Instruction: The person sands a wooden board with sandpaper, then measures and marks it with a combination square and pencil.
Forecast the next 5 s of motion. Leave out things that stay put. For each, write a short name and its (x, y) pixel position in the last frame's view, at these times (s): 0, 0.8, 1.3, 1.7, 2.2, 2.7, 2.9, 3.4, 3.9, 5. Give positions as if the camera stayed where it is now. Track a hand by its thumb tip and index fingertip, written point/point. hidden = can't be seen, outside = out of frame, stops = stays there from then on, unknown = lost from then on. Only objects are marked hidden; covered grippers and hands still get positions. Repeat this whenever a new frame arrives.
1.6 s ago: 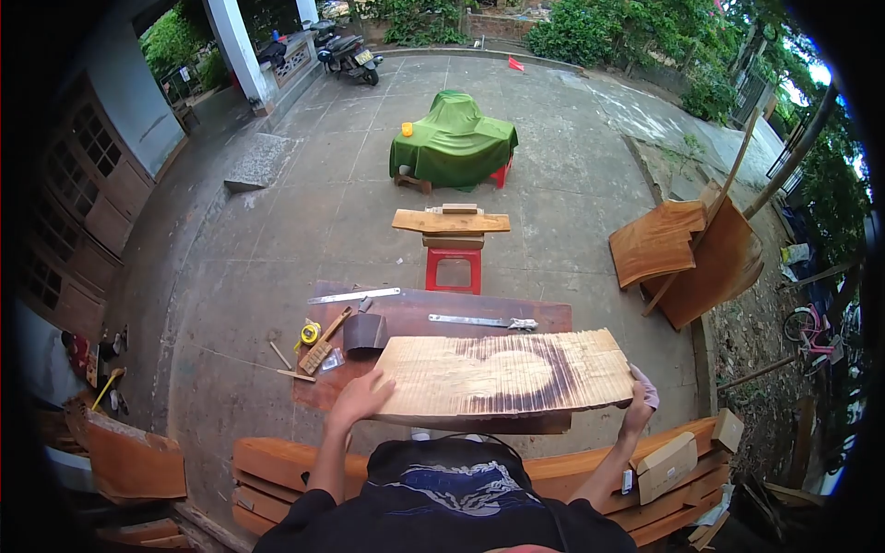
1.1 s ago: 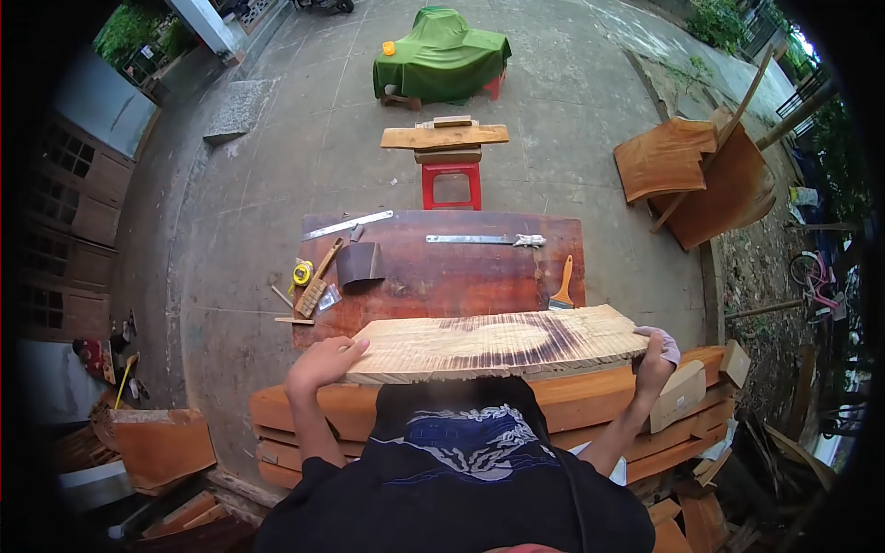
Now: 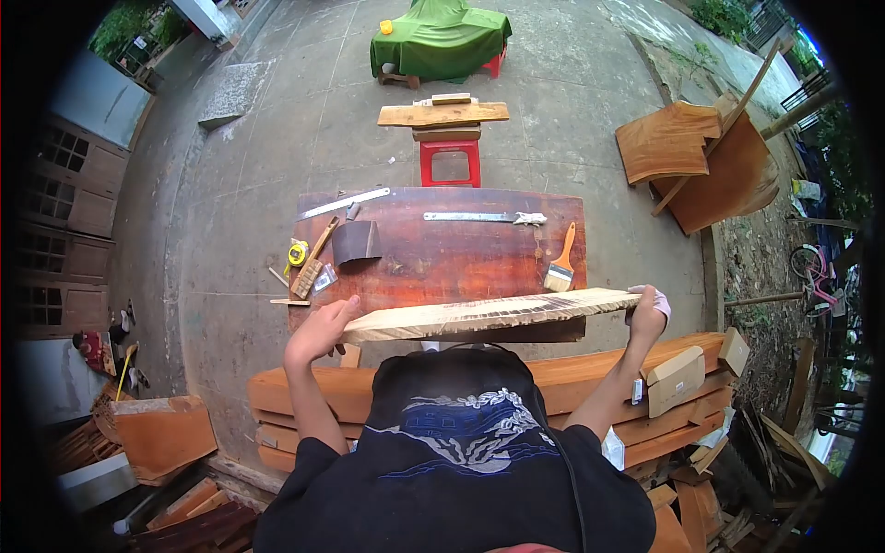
pale wooden board with scorch marks on one side: (491, 314) (478, 314) (471, 314) (464, 321) (456, 323) (445, 325) (460, 316) (483, 292) (475, 298) (490, 303)
light pink cloth: (658, 301) (659, 289) (574, 231) (566, 231) (443, 183) (359, 178) (453, 125) (609, 255) (607, 267) (613, 301)
paintbrush with orange handle: (563, 263) (563, 263) (552, 258) (549, 263) (421, 211) (363, 217) stops
left hand: (356, 298)/(354, 320) (399, 341)/(403, 320) (393, 341)/(396, 320) (390, 345)/(395, 321) (391, 347)/(397, 322) (388, 346)/(393, 329) (386, 337)/(392, 317) (394, 310)/(367, 258) (278, 305)/(324, 291) (403, 259)/(379, 268)
right hand: (647, 287)/(634, 293) (634, 287)/(635, 286) (572, 247)/(565, 244) (572, 253)/(567, 246) (437, 207)/(439, 199) (359, 200)/(351, 197) (448, 152)/(440, 143) (636, 244)/(606, 248) (632, 267)/(618, 266) (606, 287)/(606, 287)

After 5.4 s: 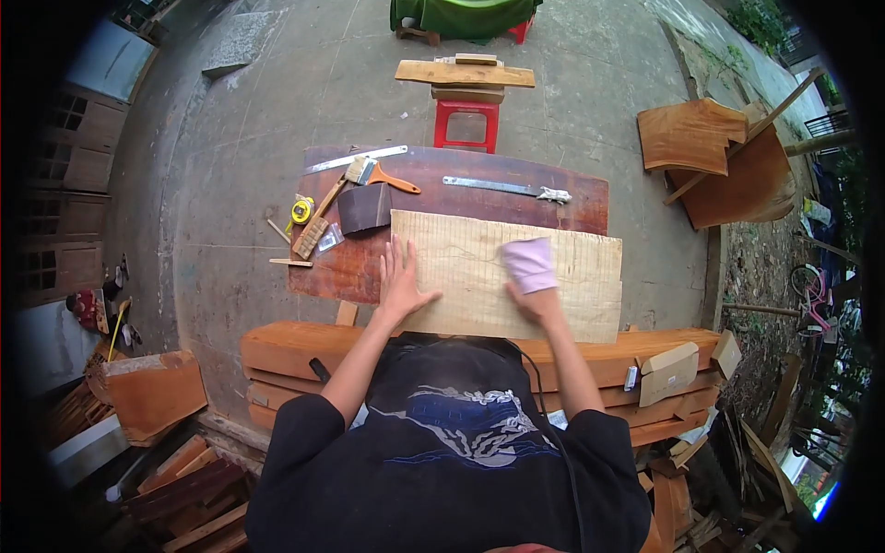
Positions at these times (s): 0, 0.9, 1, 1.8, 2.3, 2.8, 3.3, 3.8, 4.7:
light pink cloth: (528, 263) (490, 239) (442, 249) (597, 305) (587, 308) (501, 300) (466, 288) (462, 267) (551, 235)
left hand: (437, 292)/(406, 239) (413, 308)/(399, 241) stops
right hand: (513, 279)/(527, 250) (457, 247)/(484, 219) (432, 268)/(441, 232) (563, 283)/(590, 278) (544, 304)/(568, 284) (474, 325)/(489, 292) (462, 303)/(470, 270) (456, 286)/(463, 251) (518, 237)/(548, 215)

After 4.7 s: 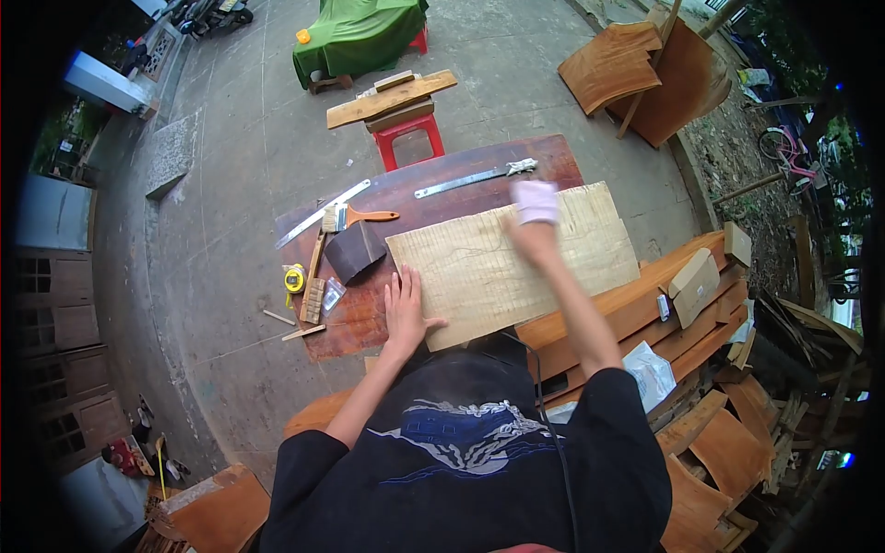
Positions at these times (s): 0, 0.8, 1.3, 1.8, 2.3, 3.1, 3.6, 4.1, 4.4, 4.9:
light pink cloth: (535, 202) (607, 281) (494, 221) (484, 271) (425, 288) (395, 283) stops
paintbrush with orange handle: (353, 217) (353, 217) (353, 217) (353, 217) (353, 217) (353, 217) (353, 217) (348, 218) (376, 203) (424, 211)
metal blade with cloth-wrapped handle: (476, 177) (476, 177) (476, 177) (476, 177) (476, 177) (469, 179) (429, 246) (448, 256) stops
left hand: (443, 324)/(413, 270) (444, 325)/(414, 269) (444, 324)/(414, 271) (447, 315)/(421, 267) (404, 302)/(400, 292) (361, 340)/(342, 328) (355, 260)/(349, 249) (379, 221)/(376, 212) (405, 206)/(401, 199) (445, 251)/(418, 226)
right hand: (506, 217)/(524, 184) (581, 295)/(597, 263) (477, 248)/(475, 213) (469, 306)/(473, 276) (493, 288)/(488, 280) (491, 176)/(489, 167) (456, 242)/(457, 236) (510, 267)/(510, 262) (502, 268)/(503, 258) (438, 211)/(431, 204)

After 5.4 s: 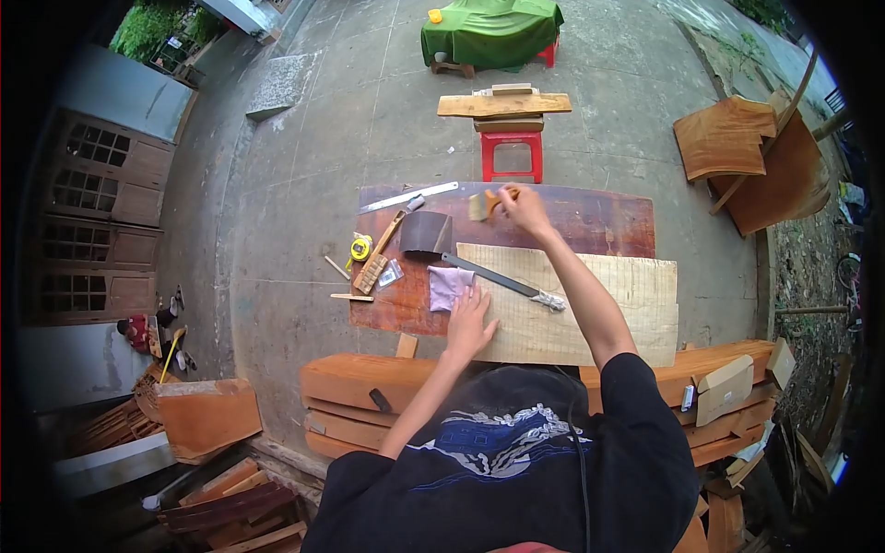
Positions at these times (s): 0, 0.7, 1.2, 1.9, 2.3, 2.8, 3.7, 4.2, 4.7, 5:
paintbrush with orange handle: (491, 202) (617, 193) (658, 199) (635, 204) (621, 208) (493, 203) hidden hidden (431, 195) (431, 199)
right hand: (504, 187)/(502, 192) (609, 190)/(611, 190) (652, 195)/(651, 193) (666, 221)/(664, 220) (630, 200)/(626, 206) (493, 194)/(491, 199) (451, 186)/(455, 185) (435, 186)/(442, 186) (428, 187)/(432, 185) (426, 185)/(426, 187)

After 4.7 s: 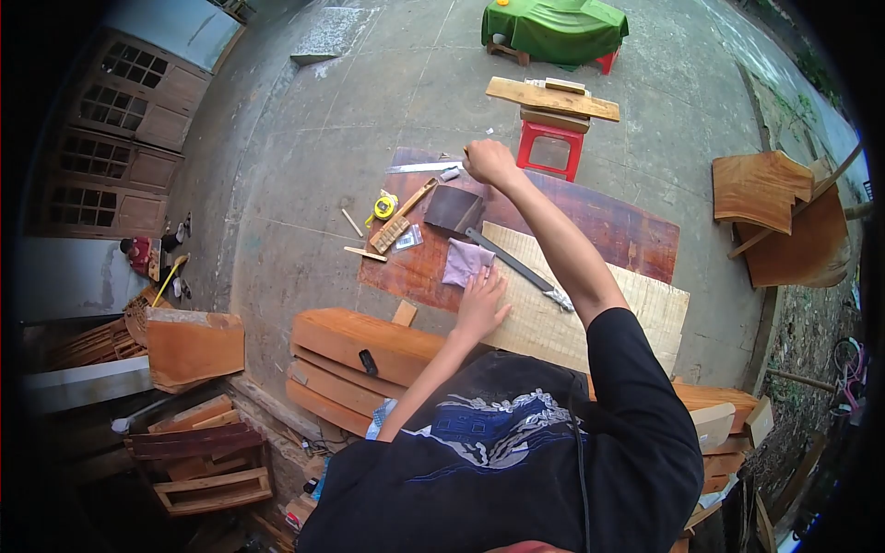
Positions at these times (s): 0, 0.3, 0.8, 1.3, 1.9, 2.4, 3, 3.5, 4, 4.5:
paintbrush with orange handle: (469, 169) (468, 173) (469, 177) (539, 192) (661, 223) (679, 270) (694, 321) (645, 265) (579, 264) (564, 293)
right hand: (468, 161)/(473, 160) (466, 158)/(466, 160) (465, 153)/(468, 152) (540, 159)/(541, 160) (678, 211)/(680, 212) (708, 260)/(711, 263) (693, 316)/(693, 318) (653, 271)/(653, 268) (588, 264)/(587, 265) (574, 299)/(571, 295)

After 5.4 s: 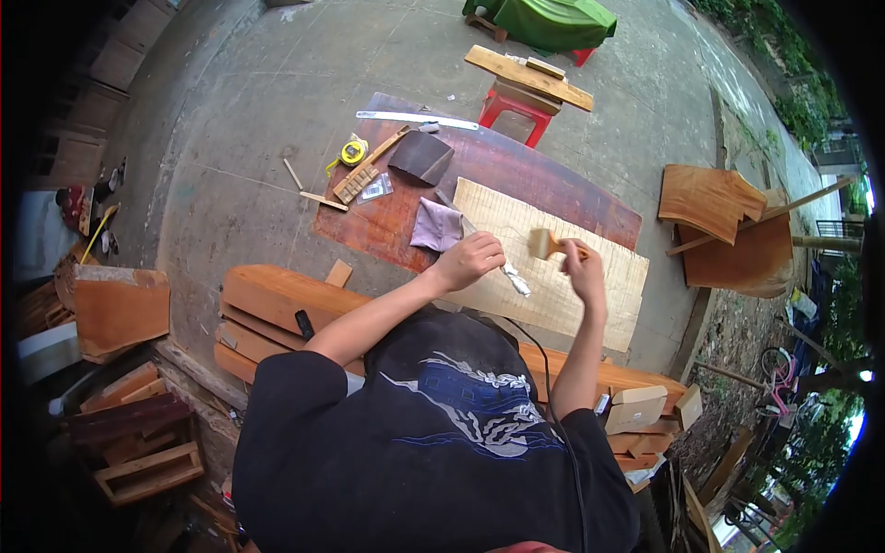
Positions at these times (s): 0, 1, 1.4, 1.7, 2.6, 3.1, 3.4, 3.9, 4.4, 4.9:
light pink cloth: (437, 225) (448, 223) (444, 227) (442, 226) (426, 222) (427, 212) (446, 200) (454, 198) (447, 195) (399, 186)
paintbrush with orange handle: (552, 246) (527, 237) (650, 291) (596, 281) (552, 218) (629, 248) (553, 253) (517, 281) (537, 283) (464, 229)
metal blade with cloth-wrapped handle: (481, 243) (446, 249) (447, 249) (446, 247) (428, 240) (427, 228) (446, 219) (454, 218) (445, 215) (391, 212)
left hand: (494, 266)/(498, 262) (443, 252)/(443, 242) (444, 255)/(441, 247) (444, 253)/(439, 247) (430, 245)/(425, 239) (432, 233)/(427, 228) (451, 228)/(445, 222) (457, 225)/(452, 218) (446, 220)/(443, 213) (399, 202)/(394, 194)
right hand: (573, 241)/(565, 246) (533, 245)/(529, 242) (637, 298)/(639, 293) (571, 299)/(583, 287) (551, 217)/(551, 211) (625, 239)/(622, 247) (567, 263)/(560, 258) (535, 292)/(531, 286) (544, 288)/(540, 289) (484, 234)/(475, 230)

